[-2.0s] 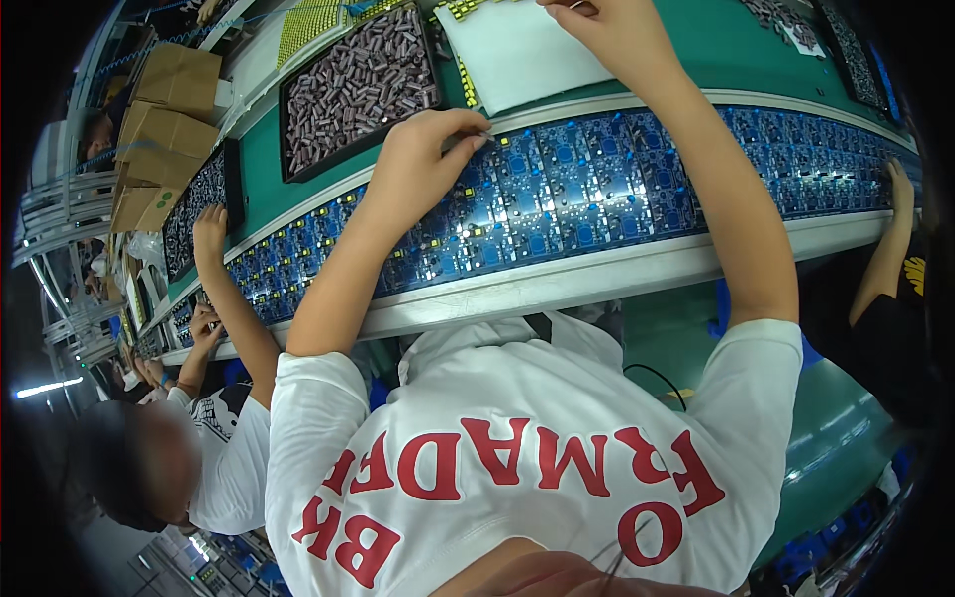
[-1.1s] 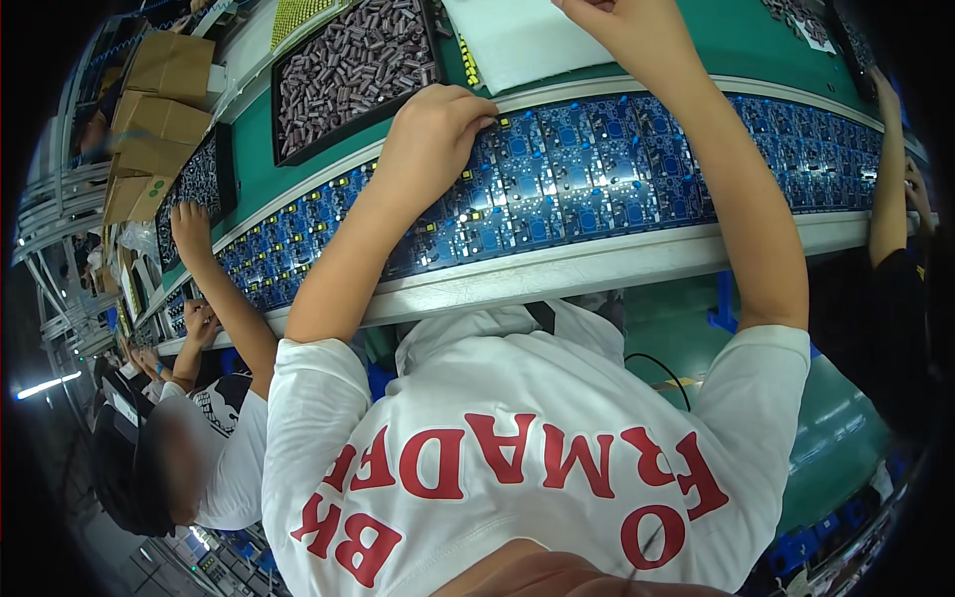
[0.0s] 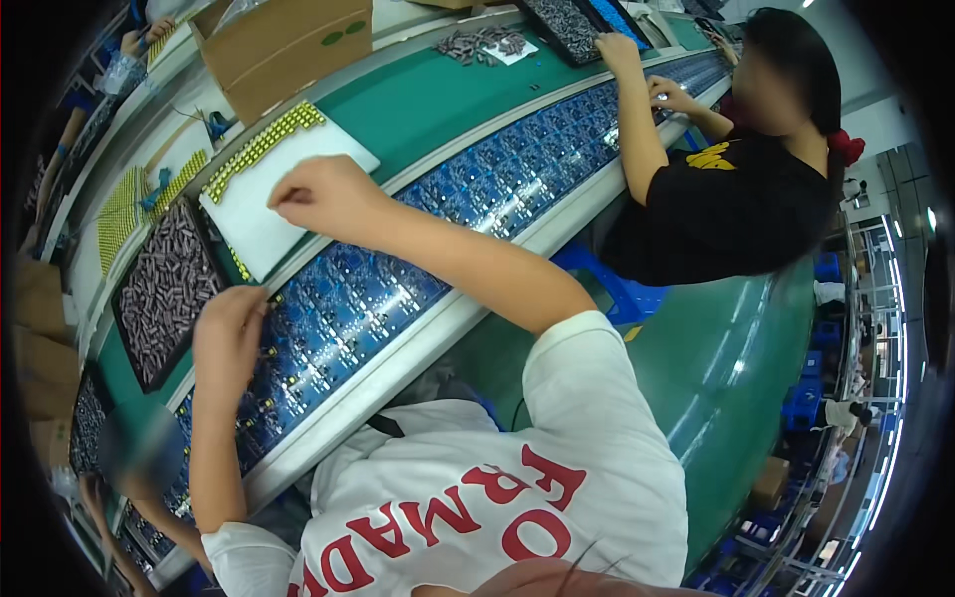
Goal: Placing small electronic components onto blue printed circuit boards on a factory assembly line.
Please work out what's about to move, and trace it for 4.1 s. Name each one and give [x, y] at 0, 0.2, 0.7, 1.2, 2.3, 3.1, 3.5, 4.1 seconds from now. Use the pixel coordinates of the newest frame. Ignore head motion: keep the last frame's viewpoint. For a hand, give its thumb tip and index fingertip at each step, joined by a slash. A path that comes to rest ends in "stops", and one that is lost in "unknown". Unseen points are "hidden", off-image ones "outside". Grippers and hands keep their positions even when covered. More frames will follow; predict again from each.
small yellow component: hidden [305, 233] [311, 286] [300, 322] stops
brown cylindrical capacitor: hidden hidden hidden [216, 321] [291, 326] [294, 326] [295, 332] [289, 332]
left hand: [245, 306]/[246, 288] [165, 277]/[161, 266] [177, 262]/[172, 253] [222, 310]/[217, 295] [291, 329]/[290, 316] [283, 331]/[294, 315] [281, 328]/[288, 316] [194, 252]/[187, 254]
right hand: [283, 213]/[274, 202] [312, 239]/[303, 228] [333, 286]/[320, 273] [326, 311]/[314, 305] [316, 111]/[316, 111] [323, 107]/[319, 106] [318, 158]/[312, 150] [347, 342]/[333, 338]

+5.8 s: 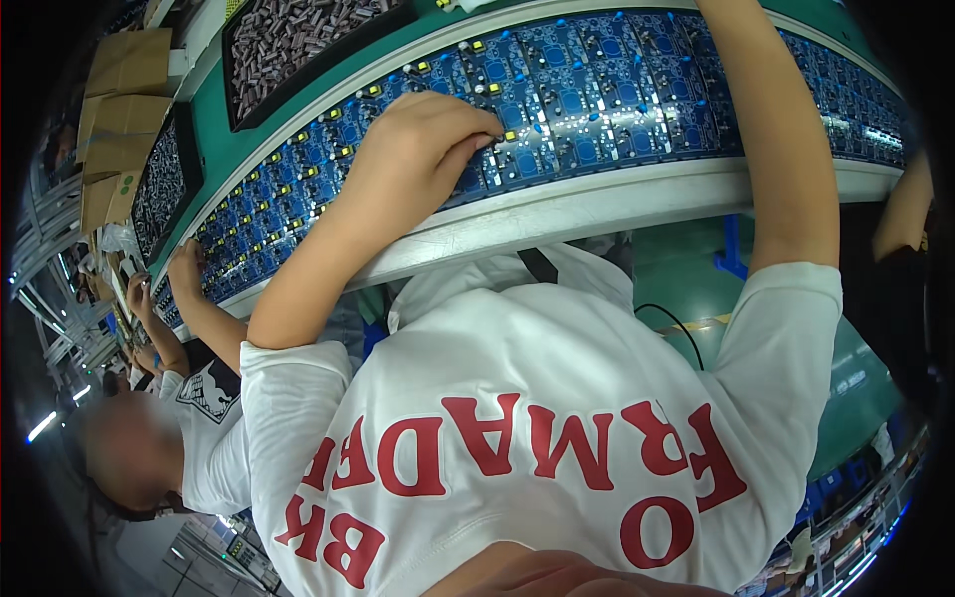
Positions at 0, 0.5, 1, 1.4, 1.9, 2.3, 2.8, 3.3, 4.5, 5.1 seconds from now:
small yellow component: hidden hidden hidden [562, 31] [542, 34] [517, 39] stops
brown cylindrical capacitor: hidden hidden hidden hidden hidden [483, 60] [496, 61] [517, 75] [503, 37] [510, 33]
left hand: [479, 140]/[492, 128] [467, 144]/[488, 132] [475, 153]/[502, 135] outside outside [453, 52]/[466, 24] [488, 58]/[502, 43] [511, 78]/[525, 59] [506, 28]/[512, 17] [510, 28]/[519, 14]

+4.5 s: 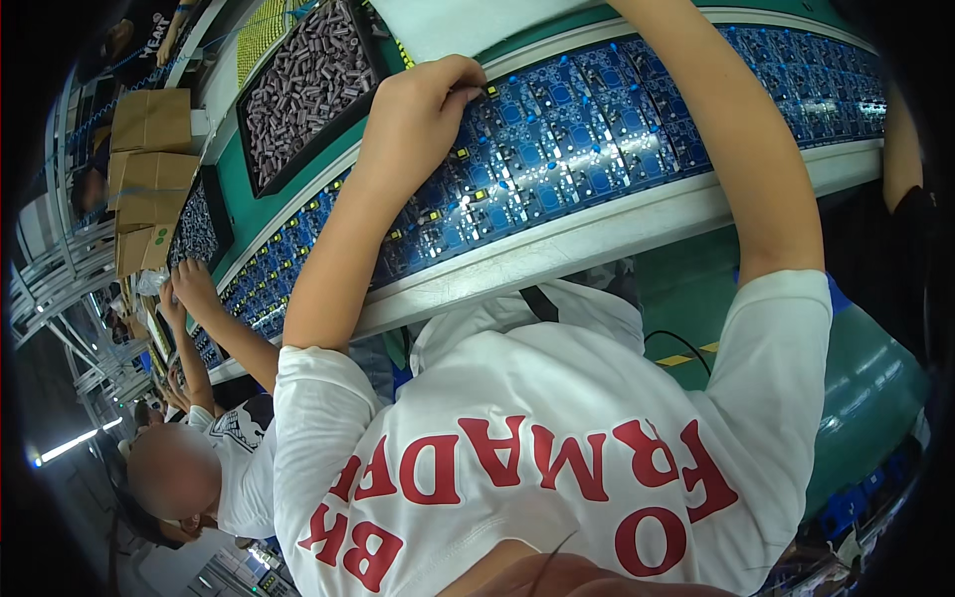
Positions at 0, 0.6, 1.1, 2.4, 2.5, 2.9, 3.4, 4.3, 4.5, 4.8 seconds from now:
brown cylindrical capacitor: hidden hidden hidden hidden [364, 103] [463, 131] [476, 139] [489, 132] stops
left hand: [474, 85]/[478, 74] [478, 85]/[483, 70] [479, 81]/[492, 65] [348, 71]/[357, 50] [391, 102]/[396, 69] [461, 134]/[468, 113] [468, 143]/[478, 120] stops
right hand: outside outside outside [538, 127]/[530, 117] [537, 127]/[529, 117] [534, 126]/[525, 114] [534, 130]/[521, 120] outside outside outside

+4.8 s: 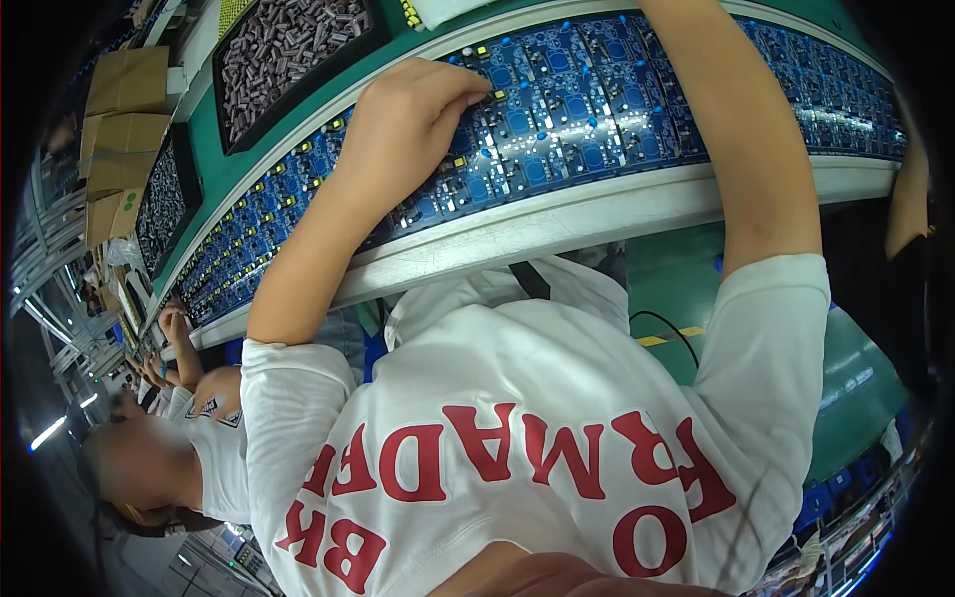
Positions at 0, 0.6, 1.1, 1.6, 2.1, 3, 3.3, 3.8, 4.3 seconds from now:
brown cylindrical capacitor: hidden hidden hidden hidden hidden hidden hidden [381, 80] [439, 113]
left hand: [465, 99]/[481, 84] [355, 29]/[355, 11] [317, 5]/[302, 11] [308, 5]/[302, 12] [321, 21]/[324, 7] [339, 44]/[347, 24] [349, 49]/[352, 28] [388, 82]/[394, 58] [428, 126]/[441, 101]
right hand: outside outside [557, 145]/[562, 137] [563, 148]/[560, 136] [566, 140]/[559, 128] [562, 142]/[540, 128] [562, 142]/[549, 127] [555, 144]/[549, 130] [547, 147]/[538, 133]

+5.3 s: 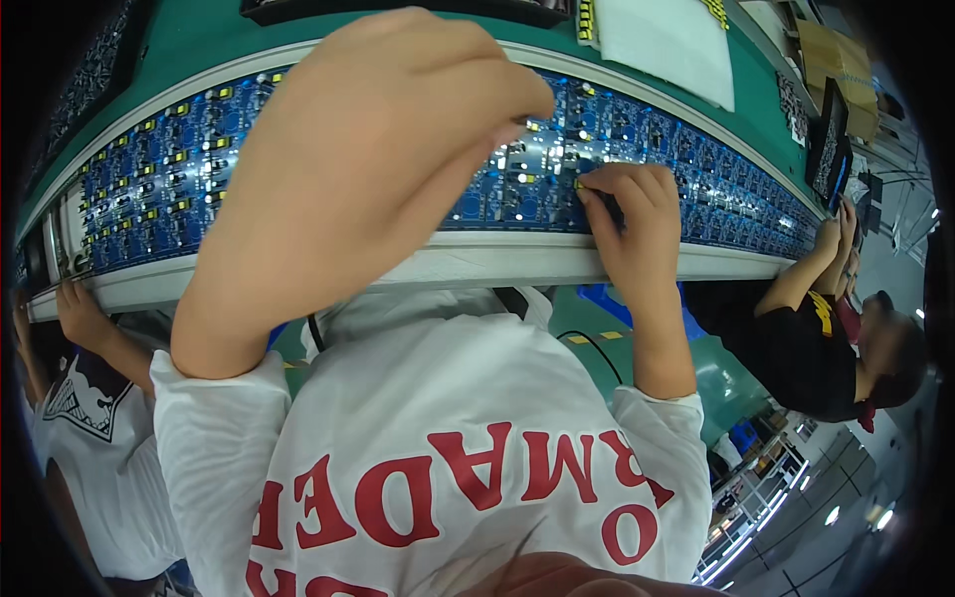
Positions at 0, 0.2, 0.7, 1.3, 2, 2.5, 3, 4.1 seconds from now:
small yellow component: [580, 185] hidden hidden hidden hidden hidden [523, 165] [523, 165]
brown cylindrical capacitor: [528, 124] hidden hidden hidden [533, 126] [561, 121] [544, 116] [505, 158]
left hand: [483, 136]/[530, 103] [500, 171]/[546, 140] [538, 168]/[557, 151] [564, 112]/[573, 98] [498, 120]/[508, 107] [527, 114]/[537, 102] [505, 117]/[518, 102] [465, 154]/[479, 144]
right hand: [593, 197]/[592, 176] [720, 201]/[741, 185] [750, 212]/[764, 218] [706, 188]/[723, 190] [738, 91]/[745, 74] [694, 10]/[694, 7] [696, 9]/[699, 6] [716, 41]/[721, 38]

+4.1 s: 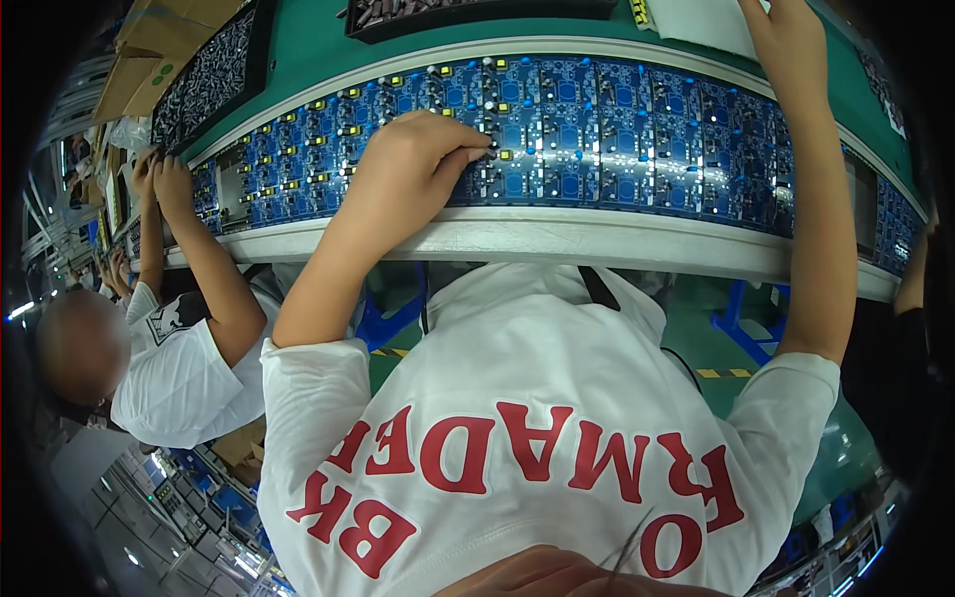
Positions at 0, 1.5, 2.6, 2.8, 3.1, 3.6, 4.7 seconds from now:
small yellow component: hidden hidden [597, 69] [588, 71] [570, 72] [545, 67] [545, 67]
brown cylindrical capacitor: hidden hidden [562, 3] [553, 49] [531, 69] stops
left hand: [468, 153]/[482, 142] [482, 162]/[498, 150] [511, 8]/outside [511, 48]/[510, 33] [496, 60]/[508, 48] [533, 58]/[535, 42] [534, 36]/[542, 22]
right hand: outside outside [577, 69]/[578, 58] [573, 70]/[573, 57] [567, 68]/[567, 56] outside outside

